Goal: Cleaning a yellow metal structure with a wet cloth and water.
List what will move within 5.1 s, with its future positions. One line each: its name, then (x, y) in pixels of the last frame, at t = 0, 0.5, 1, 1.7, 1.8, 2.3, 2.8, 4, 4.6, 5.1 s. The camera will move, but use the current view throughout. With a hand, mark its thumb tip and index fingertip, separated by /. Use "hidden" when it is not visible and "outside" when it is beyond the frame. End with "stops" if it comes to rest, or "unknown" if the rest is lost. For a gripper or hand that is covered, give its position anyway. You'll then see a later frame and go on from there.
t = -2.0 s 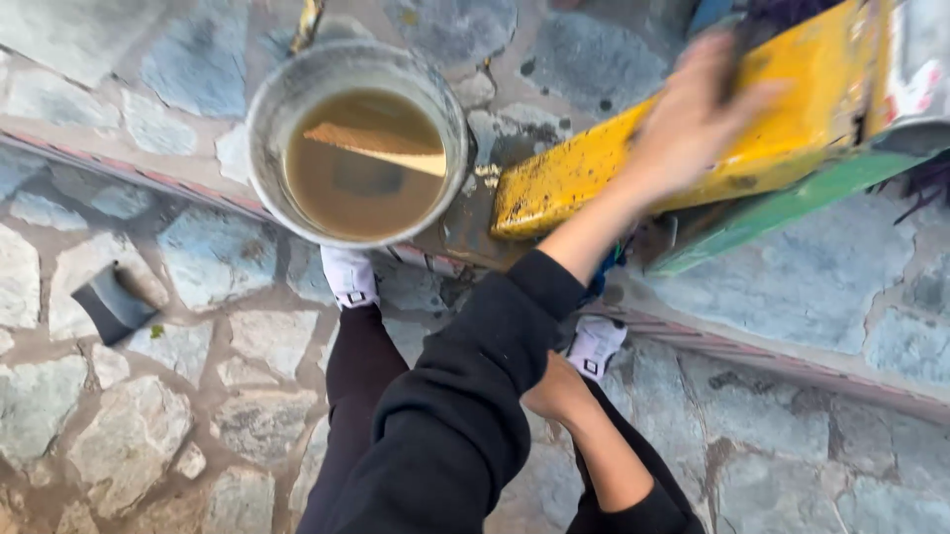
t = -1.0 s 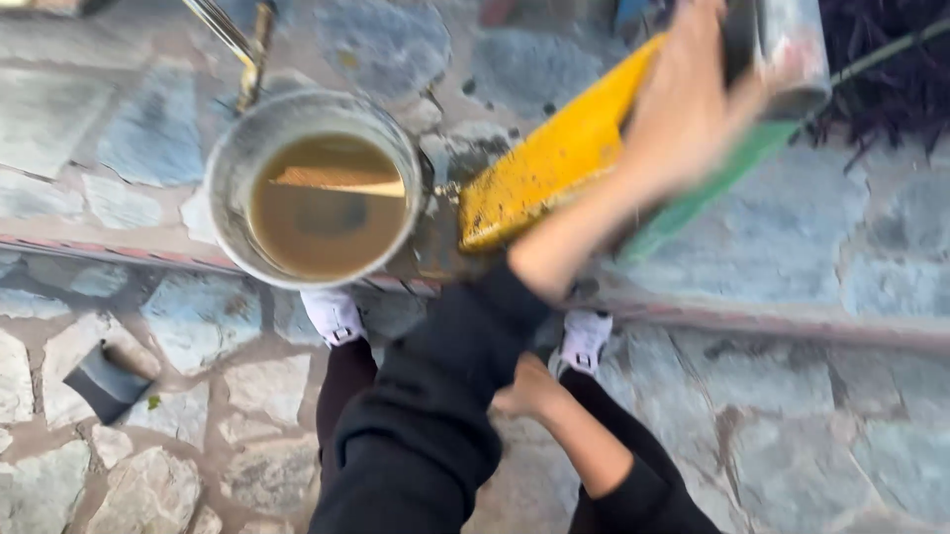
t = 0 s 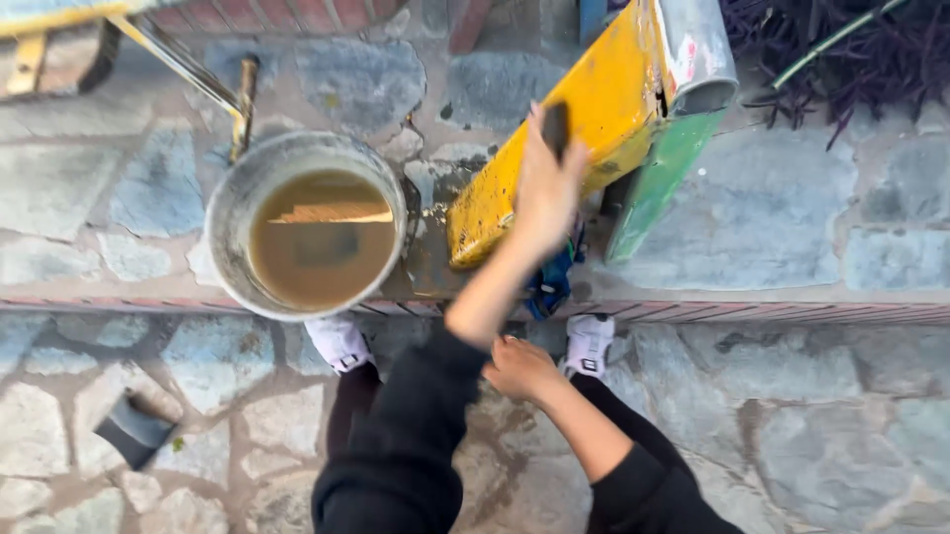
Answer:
dark abrasive cloth sheet: (554, 133) (606, 114) (609, 102) (614, 84) (520, 121) (497, 179) (533, 154) (486, 189) (572, 134) (535, 132)
left hand: (588, 138)/(555, 88) (637, 133)/(604, 75) unknown
right hand: (480, 362)/(487, 347) (477, 374)/(476, 352) (480, 378)/(484, 357) (489, 400)/(490, 378) (490, 396)/(494, 373) (491, 388)/(493, 367) (510, 397)/(529, 395) (484, 394)/(499, 354) (511, 393)/(521, 392) (508, 392)/(507, 386)

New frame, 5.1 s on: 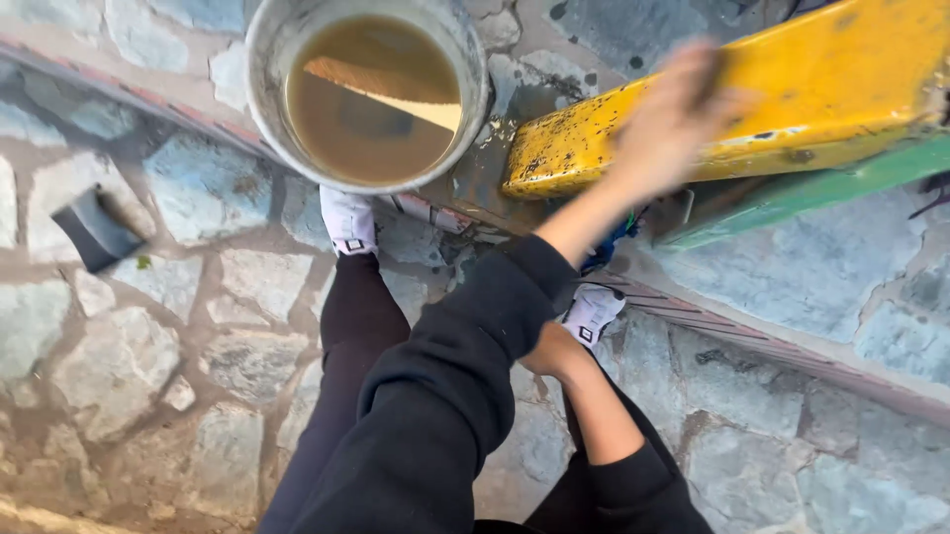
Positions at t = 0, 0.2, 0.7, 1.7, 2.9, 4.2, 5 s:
dark abrasive cloth sheet: (695, 89) (656, 143) (738, 111) (618, 109) (739, 131) (694, 148) (676, 109)
left hand: (743, 111)/(724, 55) (713, 168)/(675, 96) (755, 130)/(754, 58) (657, 127)/(638, 79) (828, 173)/(805, 69) (772, 192)/(703, 99) (732, 118)/(732, 78)
right hand: (508, 342)/(505, 335) (494, 330)/(497, 336) (492, 333)/(501, 323) (511, 335)/(522, 312) (521, 349)/(527, 343) (506, 346)/(515, 341) (517, 337)/(527, 336)

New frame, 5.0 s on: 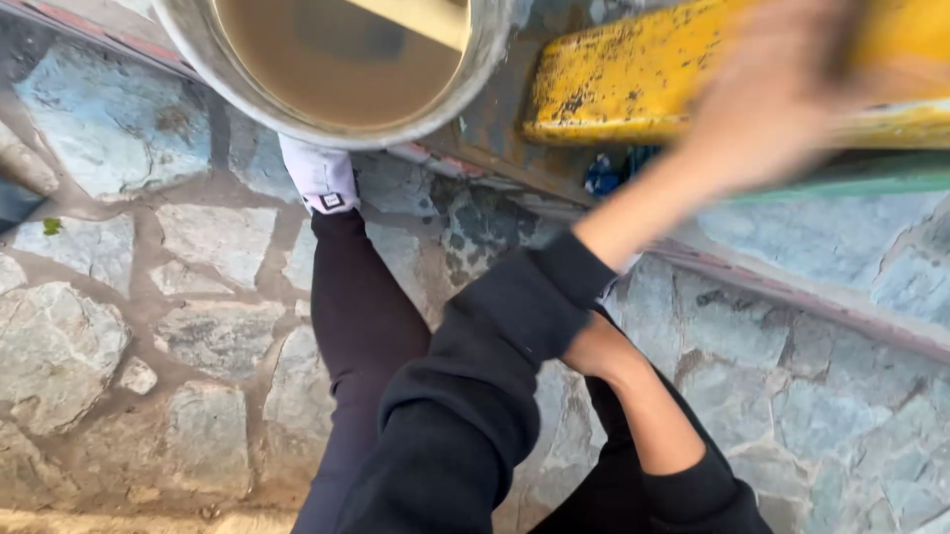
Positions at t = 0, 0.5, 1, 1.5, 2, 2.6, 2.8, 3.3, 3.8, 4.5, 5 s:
dark abrasive cloth sheet: (813, 44) (807, 96) (719, 58) (610, 43) (594, 47) (575, 51) (816, 111) outside outside outside outside
left hand: (926, 70)/outside (919, 116)/(893, 33) (764, 52)/(758, 38) (648, 53)/(631, 22) unknown
right hand: (541, 322)/(549, 316) (523, 329)/(529, 299) (529, 325)/(531, 295) (527, 319)/(537, 283) (515, 315)/(528, 299) (524, 315)/(540, 273) (532, 328)/(535, 298) (525, 308)/(526, 301) (523, 308)/(530, 257) (522, 305)/(531, 245) (530, 313)/(542, 255)

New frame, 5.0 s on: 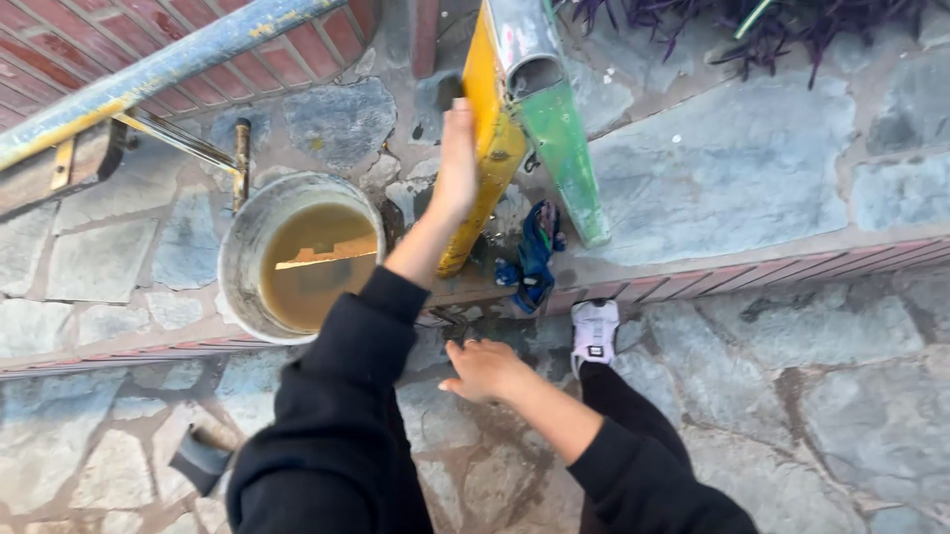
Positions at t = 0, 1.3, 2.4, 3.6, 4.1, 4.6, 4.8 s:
dark abrasive cloth sheet: (450, 98) (491, 45) (438, 154) (416, 213) (412, 215) (398, 241) (451, 189)
left hand: (458, 98)/(488, 98) (494, 64)/(502, 24) (450, 146)/(439, 122) (415, 209)/(422, 202) (423, 196)/(419, 183) (397, 212)/(412, 210) (471, 181)/(447, 153)
right hand: (438, 379)/(448, 339) (396, 380)/(364, 355) (474, 417)/(474, 369) (451, 410)/(455, 362) (472, 399)/(478, 360) (479, 406)/(484, 362) (466, 411)/(473, 376)

